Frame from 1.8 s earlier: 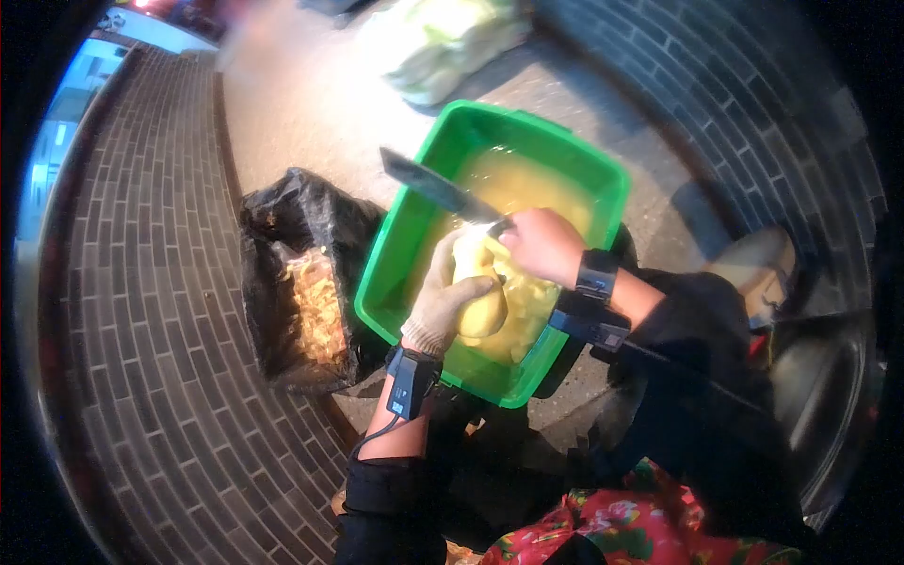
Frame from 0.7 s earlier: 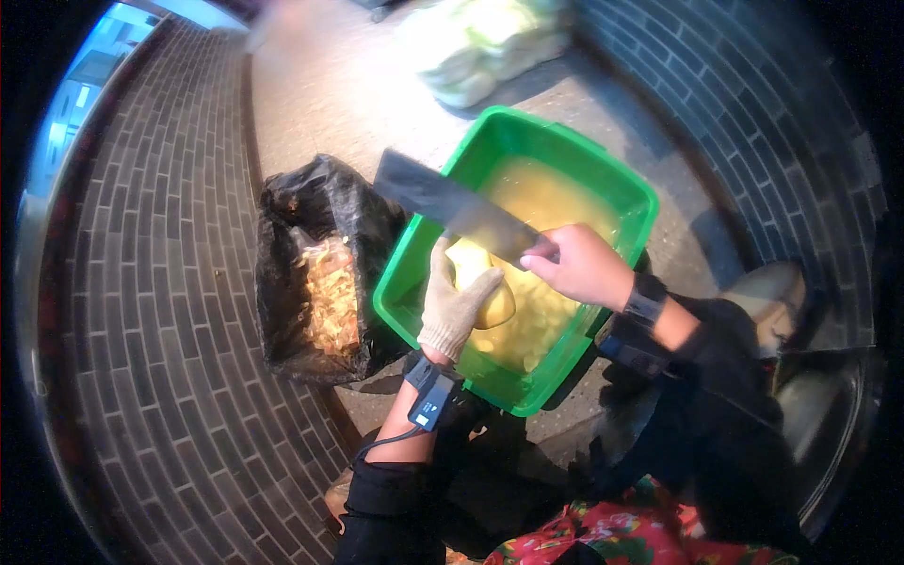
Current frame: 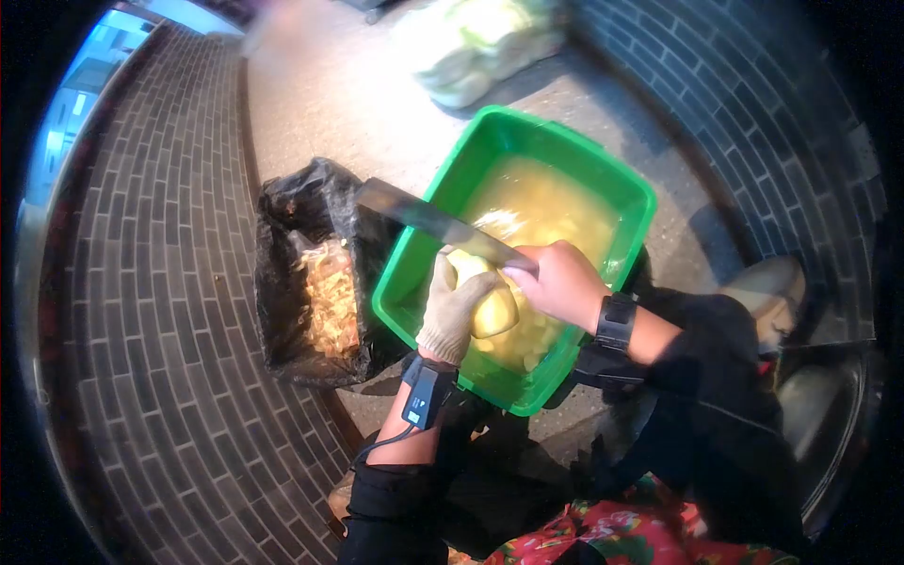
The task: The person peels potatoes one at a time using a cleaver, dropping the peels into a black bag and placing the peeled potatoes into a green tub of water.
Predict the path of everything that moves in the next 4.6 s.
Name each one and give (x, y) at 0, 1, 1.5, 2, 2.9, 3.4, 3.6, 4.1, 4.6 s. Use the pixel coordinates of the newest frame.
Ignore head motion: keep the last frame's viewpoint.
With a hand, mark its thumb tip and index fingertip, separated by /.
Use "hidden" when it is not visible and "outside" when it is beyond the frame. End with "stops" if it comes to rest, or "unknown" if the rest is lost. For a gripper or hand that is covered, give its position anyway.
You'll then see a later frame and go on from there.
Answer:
steel cleaver with wooden handle: (455, 232) (485, 201) (505, 184) (485, 186) (456, 240) (446, 243) (456, 240) (503, 214) (499, 210)
peeled yellow potato: (483, 294) (486, 291) (502, 294) (491, 288) (467, 279) (484, 292) (491, 293) (499, 293) (503, 299)
left hand: (495, 277)/(474, 249) (501, 278)/(462, 245) (506, 280)/(492, 238) (477, 273)/(495, 257) (495, 278)/(451, 246) (483, 277)/(480, 246) (492, 278)/(481, 252) (512, 283)/(486, 254) (508, 290)/(491, 251)
right hand: (510, 272)/(511, 272) (507, 271)/(505, 268) (526, 245)/(526, 242) (526, 248)/(525, 235) (520, 270)/(517, 266) (513, 270)/(503, 263) (515, 273)/(507, 269) (518, 265)/(519, 263) (526, 258)/(532, 258)

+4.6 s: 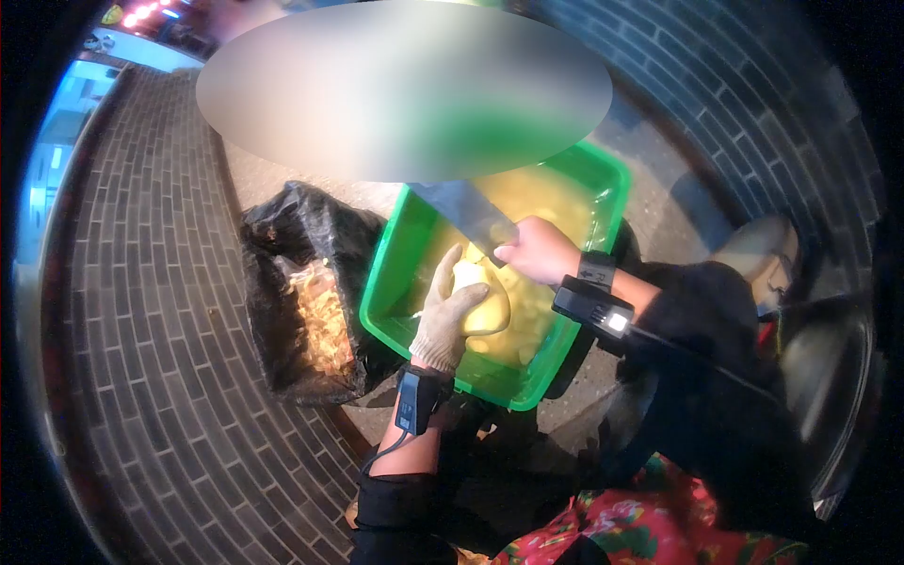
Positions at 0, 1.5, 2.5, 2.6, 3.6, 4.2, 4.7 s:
steel cleaver with wooden handle: (466, 209) (437, 206) (443, 238) (440, 240) (434, 241) (443, 222) (437, 227)
peeled yellow potato: (480, 298) (434, 282) (422, 295) (420, 297) (441, 313) (304, 307) (309, 310)
left hand: (482, 288)/(464, 250) (449, 293)/(425, 242) (414, 275)/(415, 249) (414, 276)/(416, 253) (434, 276)/(442, 255) (298, 312)/(297, 291) (277, 318)/(298, 290)
right hand: (499, 253)/(507, 252) (484, 252)/(487, 252) (486, 271)/(491, 284) (483, 273)/(488, 286) (481, 278)/(487, 284) (483, 261)/(487, 268) (478, 265)/(483, 275)

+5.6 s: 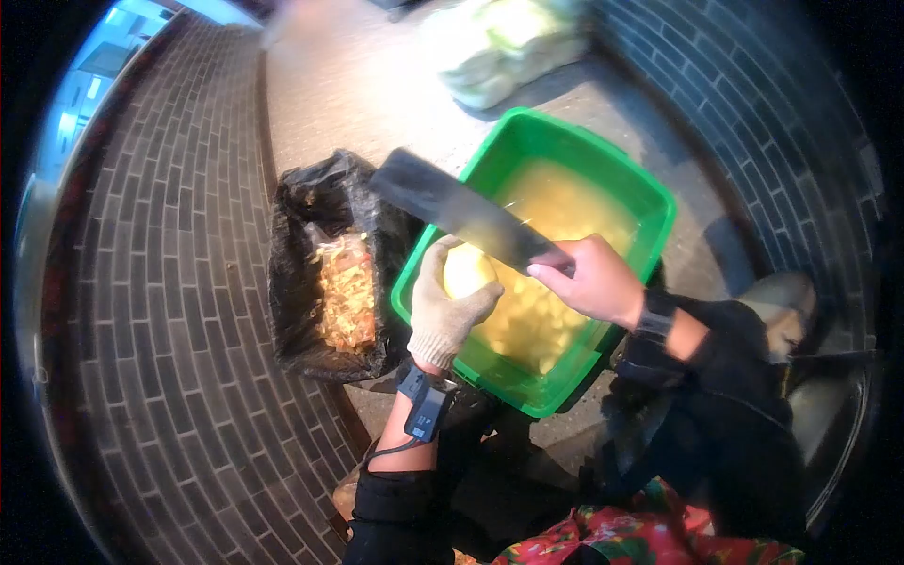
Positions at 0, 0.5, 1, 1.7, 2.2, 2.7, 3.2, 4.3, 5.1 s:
steel cleaver with wooden handle: (477, 219) (471, 238) (475, 241) (496, 219) (519, 213) (517, 206) (508, 197) (478, 237) (512, 202)
peeled yellow potato: (468, 277) (472, 277) (487, 281) (495, 280) (514, 286) (509, 298) (488, 280) (490, 285) (507, 284)
left hand: (497, 285)/(460, 241) (503, 291)/(469, 242) (513, 293)/(492, 253) (524, 283)/(483, 253) (540, 295)/(507, 257) (521, 289)/(511, 263) (475, 265)/(482, 246) (517, 293)/(494, 250) (532, 284)/(496, 248)
right hand: (537, 265)/(536, 263) (533, 278)/(535, 274) (531, 283)/(534, 279) (528, 279)/(532, 284) (548, 266)/(552, 253) (563, 253)/(570, 256) (550, 251)/(548, 244) (533, 281)/(531, 274) (536, 270)/(537, 266)

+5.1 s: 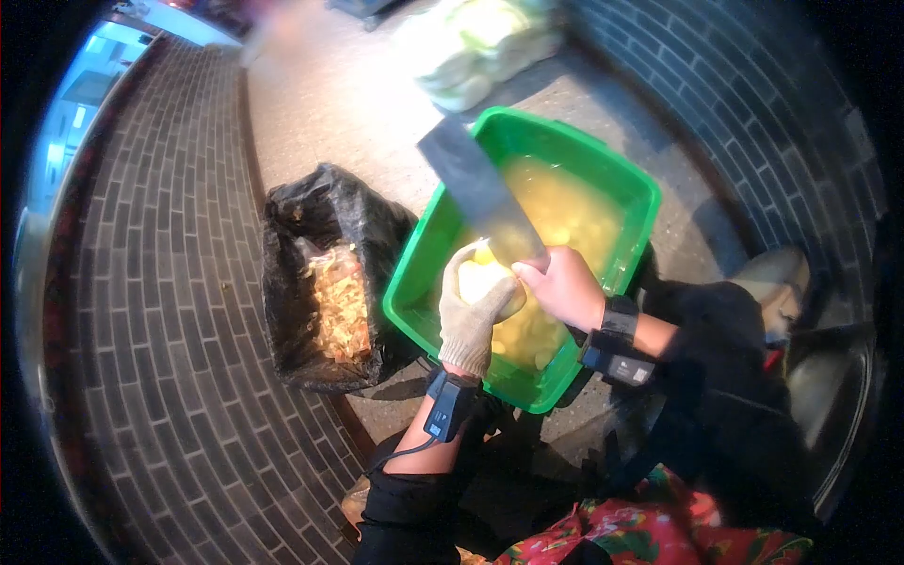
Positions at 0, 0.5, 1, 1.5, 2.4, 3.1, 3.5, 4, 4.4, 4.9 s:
steel cleaver with wooden handle: (490, 202) (502, 205) (494, 191) (470, 220) (454, 237) (497, 215) (497, 200) (466, 218) (456, 236) (465, 209)
peeled yellow potato: (490, 284) (512, 296) (486, 288) (470, 275) (481, 286) (507, 295) (497, 286) (473, 280) (472, 287) (484, 274)
left hand: (514, 282)/(477, 249) (533, 296)/(508, 253) (503, 290)/(504, 256) (489, 278)/(467, 242) (480, 271)/(478, 245) (520, 292)/(507, 252) (500, 279)/(493, 255) (477, 275)/(468, 248) (494, 290)/(473, 249) (495, 269)/(470, 239)
right hand: (518, 268)/(520, 264) (547, 250)/(557, 249) (537, 247)/(535, 227) (529, 259)/(526, 240) (514, 274)/(512, 263) (547, 254)/(554, 253) (550, 246)/(553, 239) (530, 263)/(529, 250) (518, 271)/(515, 255) (515, 260)/(516, 251)

